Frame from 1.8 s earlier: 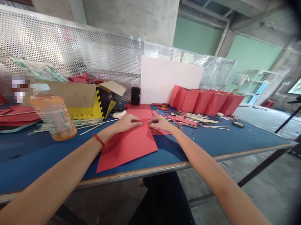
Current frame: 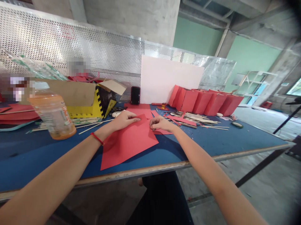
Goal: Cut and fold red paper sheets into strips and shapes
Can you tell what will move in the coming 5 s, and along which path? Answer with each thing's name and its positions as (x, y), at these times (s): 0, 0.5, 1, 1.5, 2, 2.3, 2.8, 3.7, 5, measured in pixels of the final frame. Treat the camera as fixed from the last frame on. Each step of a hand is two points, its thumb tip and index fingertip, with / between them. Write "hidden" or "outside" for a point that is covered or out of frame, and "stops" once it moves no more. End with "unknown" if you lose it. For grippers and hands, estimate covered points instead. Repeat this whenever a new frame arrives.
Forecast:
large red paper sheet: (130, 140) (130, 139) (129, 140) (128, 139) (126, 139) (126, 138) (126, 140) (125, 138) (123, 142)
left hand: (141, 119)/(135, 124) (141, 118)/(132, 123) (141, 118)/(132, 123) (140, 118)/(132, 123) (138, 117)/(133, 121) (137, 116)/(133, 120) (140, 119)/(128, 122) (136, 116)/(128, 121) (139, 121)/(133, 125)
right hand: (152, 128)/(152, 129) (154, 124)/(157, 125) (150, 125)/(150, 127) (151, 126)/(151, 128) (155, 124)/(157, 125) (150, 124)/(150, 126) stops

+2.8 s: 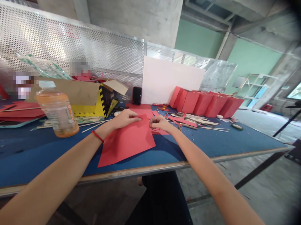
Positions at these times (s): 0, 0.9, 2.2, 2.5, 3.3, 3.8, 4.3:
left hand: (142, 119)/(130, 121) (139, 116)/(130, 121) (141, 120)/(135, 125) (142, 121)/(138, 124) (143, 122)/(135, 126) (139, 118)/(133, 121) (138, 117)/(132, 121)
right hand: (151, 126)/(150, 127) (151, 125)/(150, 126) (151, 125)/(150, 127) (150, 128)/(149, 129) (151, 129)/(151, 130) (157, 123)/(159, 124) (150, 130)/(150, 131)

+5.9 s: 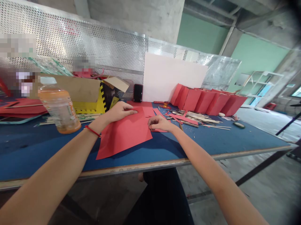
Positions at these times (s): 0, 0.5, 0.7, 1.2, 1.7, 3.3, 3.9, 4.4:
large red paper sheet: (126, 132) (125, 133) (126, 135) (126, 136) (126, 137) (126, 106) (132, 106) (129, 102)
narrow red paper sheet: hidden hidden hidden hidden hidden (153, 114) (168, 98) (148, 115)
left hand: (138, 112)/(132, 116) (139, 113)/(132, 117) (141, 116)/(134, 120) (141, 116)/(133, 120) (142, 117)/(133, 121) (115, 93)/(115, 95) (129, 102)/(127, 100) (125, 96)/(123, 95)
right hand: (150, 128)/(150, 128) (153, 124)/(153, 125) (151, 124)/(150, 125) (151, 126)/(150, 127) (151, 123)/(151, 124) (160, 110)/(161, 109) (182, 101)/(183, 104) (164, 103)/(166, 104)

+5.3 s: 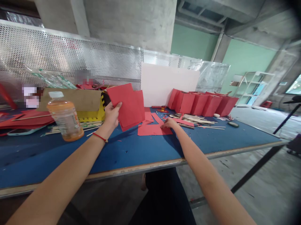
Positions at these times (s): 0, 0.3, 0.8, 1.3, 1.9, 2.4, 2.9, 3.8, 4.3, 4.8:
large red paper sheet: (134, 109) (135, 113) (135, 102) (132, 112) (143, 116) (142, 119) (143, 119) (143, 118) (129, 106) (128, 106)
narrow red paper sheet: (124, 106) (126, 110) (125, 103) (136, 113) (143, 118) (142, 120) (143, 120) (143, 120) (130, 108) (129, 109)
narrow red paper sheet: (155, 130) (155, 124) (151, 124) (148, 132) (148, 132) (148, 132) (148, 132) (148, 132) (144, 125) (144, 127)
left hand: (123, 102)/(120, 100) (123, 104)/(121, 102) (123, 101)/(121, 99) (123, 107)/(122, 105) (132, 115)/(130, 111) (136, 116)/(134, 112) (137, 119)/(136, 115) (137, 121)/(137, 117) (125, 111)/(123, 108) (123, 111)/(121, 109)
right hand: (161, 116)/(163, 115) (164, 119)/(164, 118) (153, 113)/(153, 111) (142, 125)/(142, 119) (154, 117)/(155, 114) (150, 121)/(150, 117) (150, 122)/(151, 117) (150, 124)/(150, 118) (152, 129)/(157, 127) (154, 128)/(156, 127)

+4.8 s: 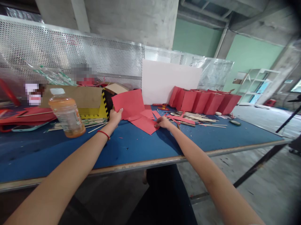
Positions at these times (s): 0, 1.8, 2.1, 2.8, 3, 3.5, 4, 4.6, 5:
large red paper sheet: (129, 104) (146, 114) (148, 113) (147, 116) (147, 117) (146, 115) (144, 111) (134, 103) (135, 103)
narrow red paper sheet: (129, 106) (147, 111) (148, 112) (147, 117) (147, 117) (146, 116) (144, 112) (134, 105) (135, 104)
narrow red paper sheet: (144, 124) (147, 121) (147, 118) (147, 118) (147, 119) (146, 118) (144, 113) (134, 106) (135, 106)
left hand: (123, 109)/(122, 106) (132, 106)/(141, 110) unknown
right hand: (155, 126)/(156, 124) (158, 111)/(164, 113) (159, 111)/(163, 108) (154, 119)/(156, 113) (154, 120)/(155, 115) (153, 121)/(154, 115) (154, 116)/(156, 114) (149, 122)/(147, 121) (149, 127)/(140, 128)

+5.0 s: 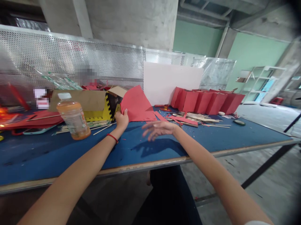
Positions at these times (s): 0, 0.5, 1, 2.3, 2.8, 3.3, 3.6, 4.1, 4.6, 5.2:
large red paper sheet: (137, 104) (136, 101) (133, 96) (129, 92) (135, 99) (138, 101) (140, 104) (143, 113) (144, 116) (144, 116)
narrow red paper sheet: (137, 106) (136, 102) (133, 98) (129, 94) (136, 101) (138, 103) (140, 105) (143, 115) (144, 117) (144, 117)
narrow red paper sheet: (137, 108) (136, 104) (134, 99) (130, 96) (136, 102) (138, 104) (140, 107) (143, 116) (144, 118) (144, 118)
left hand: (125, 109)/(126, 109) (124, 106)/(125, 107) (122, 103)/(122, 101) (119, 99)/(117, 97) (124, 103)/(124, 103) (127, 106)/(127, 105) (130, 108)/(129, 107) (137, 114)/(135, 112) (139, 117)/(138, 115) (139, 118)/(138, 115)
right hand: (151, 128)/(143, 129) (138, 124)/(135, 133) (129, 124)/(128, 121) (112, 125)/(109, 119) (137, 120)/(136, 116) (152, 126)/(147, 128) (159, 126)/(153, 128) (161, 116)/(163, 111) (152, 117)/(154, 114) (153, 117)/(154, 116)

